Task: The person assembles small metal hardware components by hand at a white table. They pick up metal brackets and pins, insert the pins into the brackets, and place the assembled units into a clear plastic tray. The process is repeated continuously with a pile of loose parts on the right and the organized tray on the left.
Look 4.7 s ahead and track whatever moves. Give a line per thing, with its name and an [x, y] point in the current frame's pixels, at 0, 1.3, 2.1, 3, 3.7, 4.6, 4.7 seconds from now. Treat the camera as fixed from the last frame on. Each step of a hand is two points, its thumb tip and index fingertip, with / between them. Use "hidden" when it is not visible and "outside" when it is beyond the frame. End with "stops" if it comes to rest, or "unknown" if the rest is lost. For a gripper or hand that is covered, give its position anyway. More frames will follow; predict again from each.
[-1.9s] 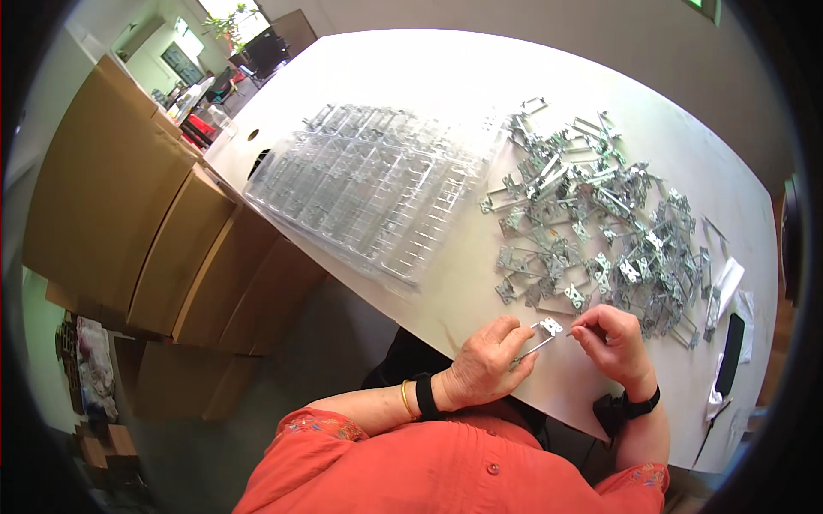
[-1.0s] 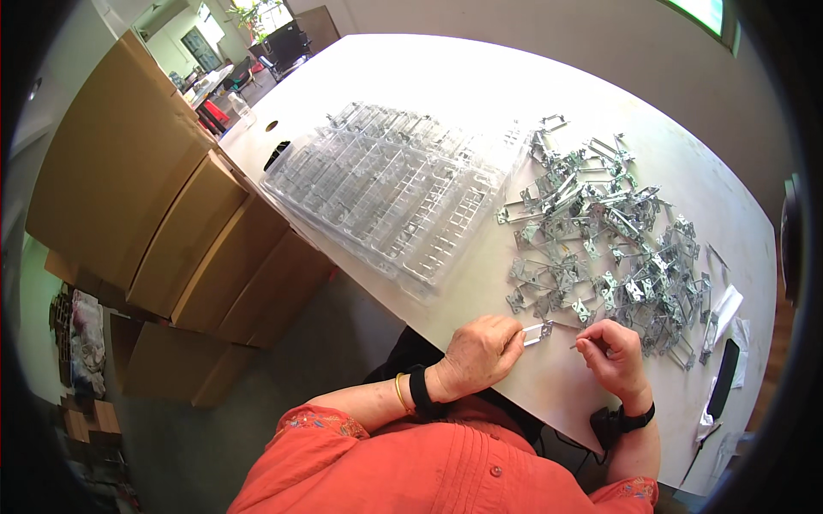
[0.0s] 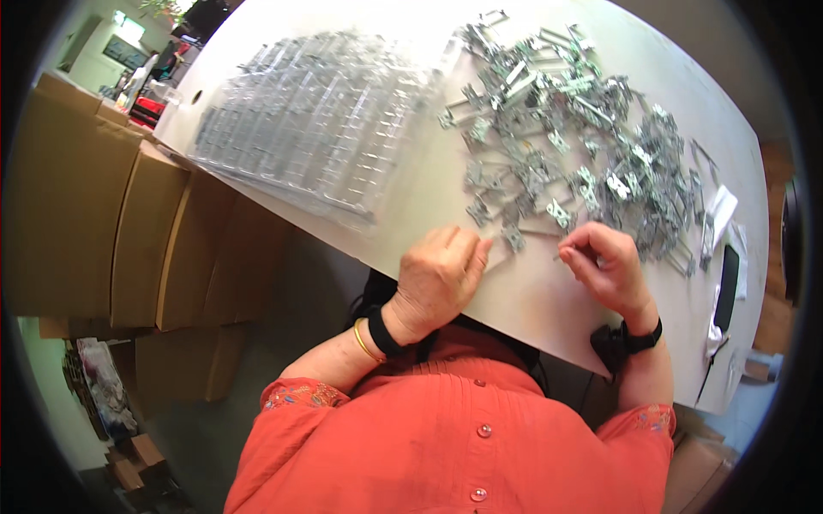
metal bracket with perforated end plates: [494, 257] [464, 258] [278, 143] [307, 128] [309, 130] [284, 129] [281, 129]
left hand: [482, 244]/[474, 248] [444, 271]/[440, 262] [280, 145]/[276, 145] [298, 142]/[292, 142] [301, 139]/[297, 151] [291, 132]/[291, 143] [266, 130]/[277, 125]

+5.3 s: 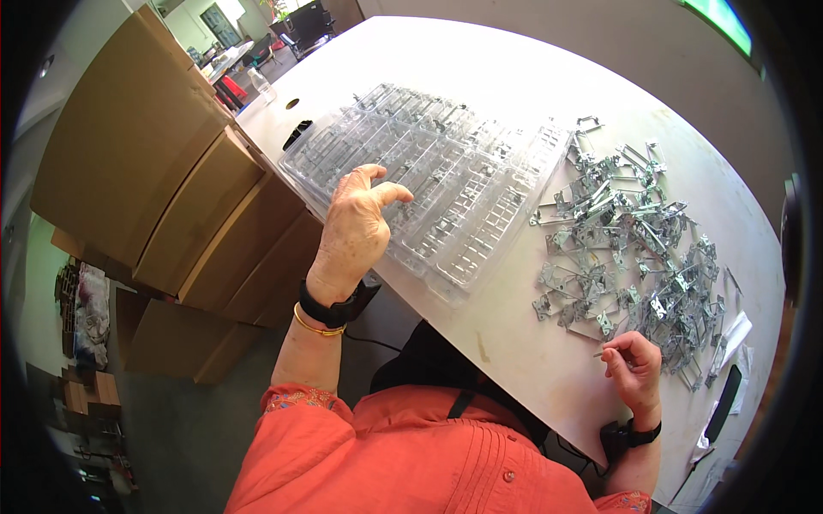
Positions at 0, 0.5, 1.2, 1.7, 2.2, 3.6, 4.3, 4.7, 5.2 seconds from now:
thin metal pin tool: [598, 355] [598, 354] [599, 354] [599, 353] [599, 353] [608, 343] stops
left hand: [365, 210]/[404, 192] [365, 205]/[399, 187] [375, 208]/[404, 192] [382, 218]/[410, 200] [382, 216]/[409, 201] [544, 322]/[562, 304] [541, 312]/[556, 284] [543, 302]/[548, 293] [548, 298]/[548, 293]

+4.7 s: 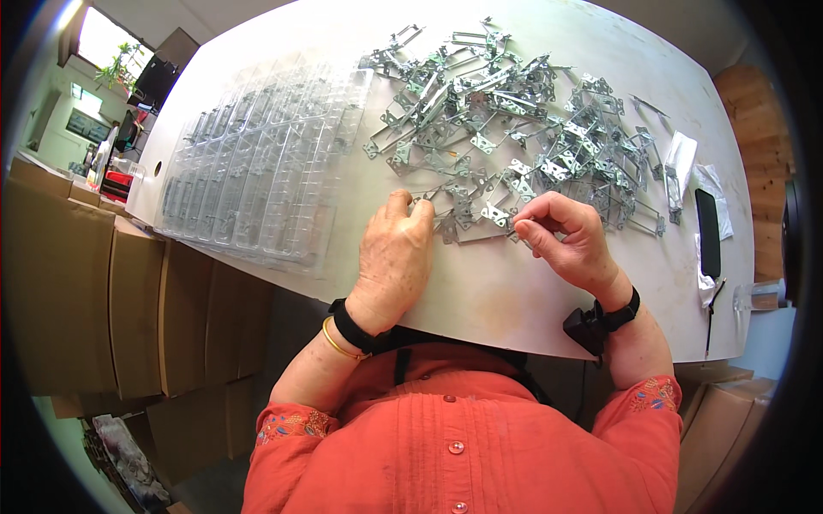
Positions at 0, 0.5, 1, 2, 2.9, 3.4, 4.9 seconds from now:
metal bracket with perforated end plates: [431, 193] [429, 201] [435, 199] [459, 275] [464, 277] stops
thin metal pin tool: [512, 233] [512, 232] [512, 232] [507, 235] [497, 248] stops
left hand: [424, 226]/[423, 215] [425, 219]/[422, 214] [423, 213]/[424, 205] [455, 293]/[453, 261] [460, 300]/[456, 262] [461, 299]/[457, 264] [456, 301]/[462, 267]

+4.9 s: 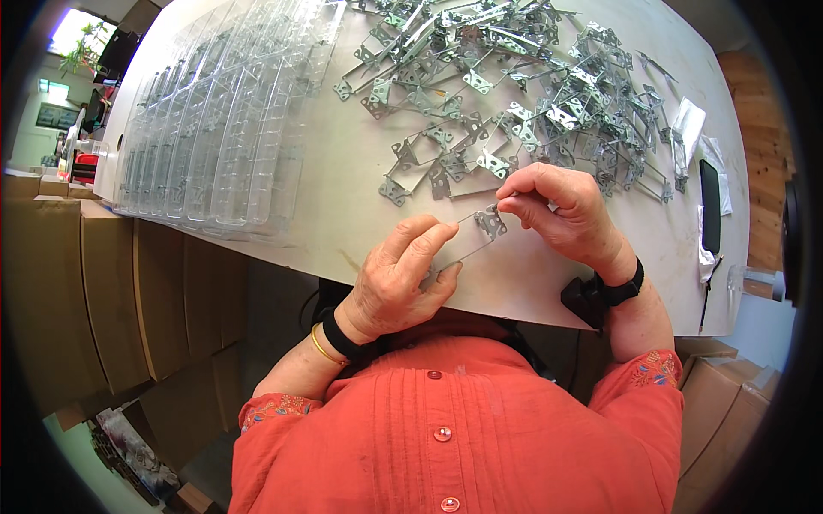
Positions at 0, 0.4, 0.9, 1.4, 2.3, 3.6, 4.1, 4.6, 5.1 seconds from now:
thin metal pin tool: [495, 207] [494, 206] [494, 205] [495, 205] [493, 208] [498, 213] [496, 217] [499, 215] [493, 233]
right hand: [503, 208]/[506, 197] [504, 210]/[505, 196] [504, 209]/[504, 196] [504, 208]/[504, 197] [503, 208]/[504, 197] [503, 215]/[506, 205] [502, 220]/[508, 210] [503, 214]/[509, 203] [501, 231]/[505, 224]

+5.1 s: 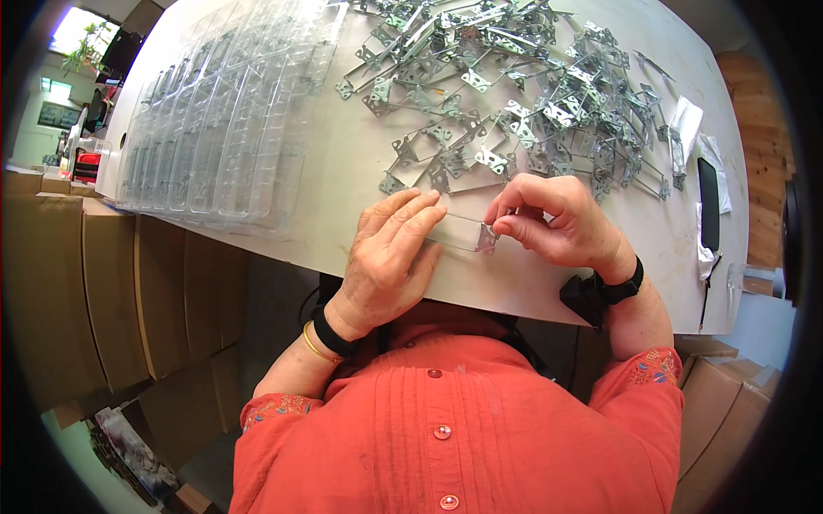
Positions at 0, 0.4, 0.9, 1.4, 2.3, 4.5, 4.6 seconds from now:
metal bracket with perforated end plates: [455, 231] [459, 245] [485, 241] [486, 232] [431, 226] [453, 229] [453, 229]
thin metal pin tool: [491, 229] [487, 232] [506, 207] [508, 194] [509, 192] [492, 204] [491, 204]
left hand: [428, 244]/[441, 207] [434, 243]/[440, 216] [477, 247]/[486, 221] [474, 235]/[478, 222] [395, 227]/[380, 233] [436, 248]/[434, 215] [436, 248]/[434, 215]
right hand: [499, 227]/[503, 220] [496, 232]/[499, 229] [509, 194]/[514, 193] [513, 182]/[521, 180] [512, 182]/[520, 181] [503, 205]/[504, 196] [503, 205]/[504, 196]

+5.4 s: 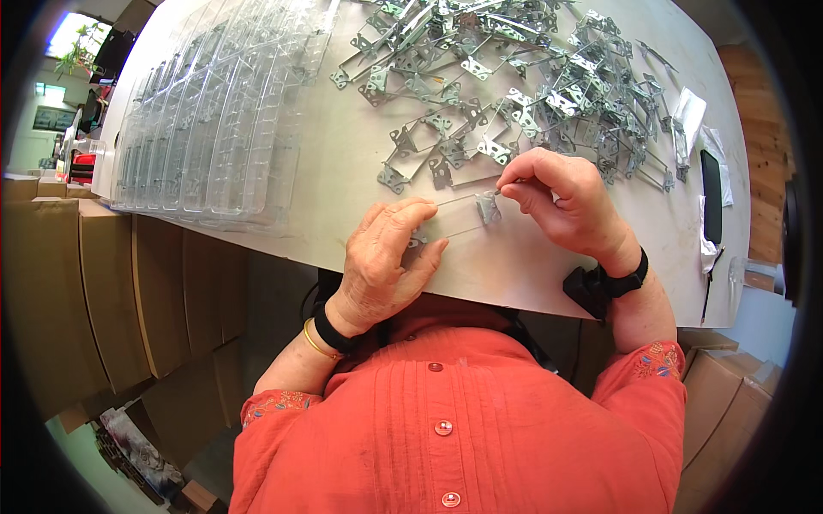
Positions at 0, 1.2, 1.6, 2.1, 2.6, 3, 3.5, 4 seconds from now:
metal bracket with perforated end plates: [454, 218] [451, 217] [452, 217] [451, 216] [451, 216] [452, 216] [446, 219] [440, 234]
thin metal pin tool: [498, 191] [494, 209] [493, 209] [493, 207] [492, 208] [496, 203] [499, 196] [499, 197]
left hand: [436, 240]/[434, 206] [432, 238]/[430, 204] [432, 237]/[429, 204] [432, 237]/[429, 203] [434, 237]/[429, 204] [433, 239]/[430, 205] [426, 239]/[420, 222] [397, 211]/[403, 217]
right hand: [509, 195]/[510, 186] [505, 212]/[508, 201] [502, 212]/[509, 202] [503, 211]/[508, 201] [503, 209]/[510, 201] [504, 203]/[513, 194] [505, 196]/[514, 187] [505, 196]/[513, 186]

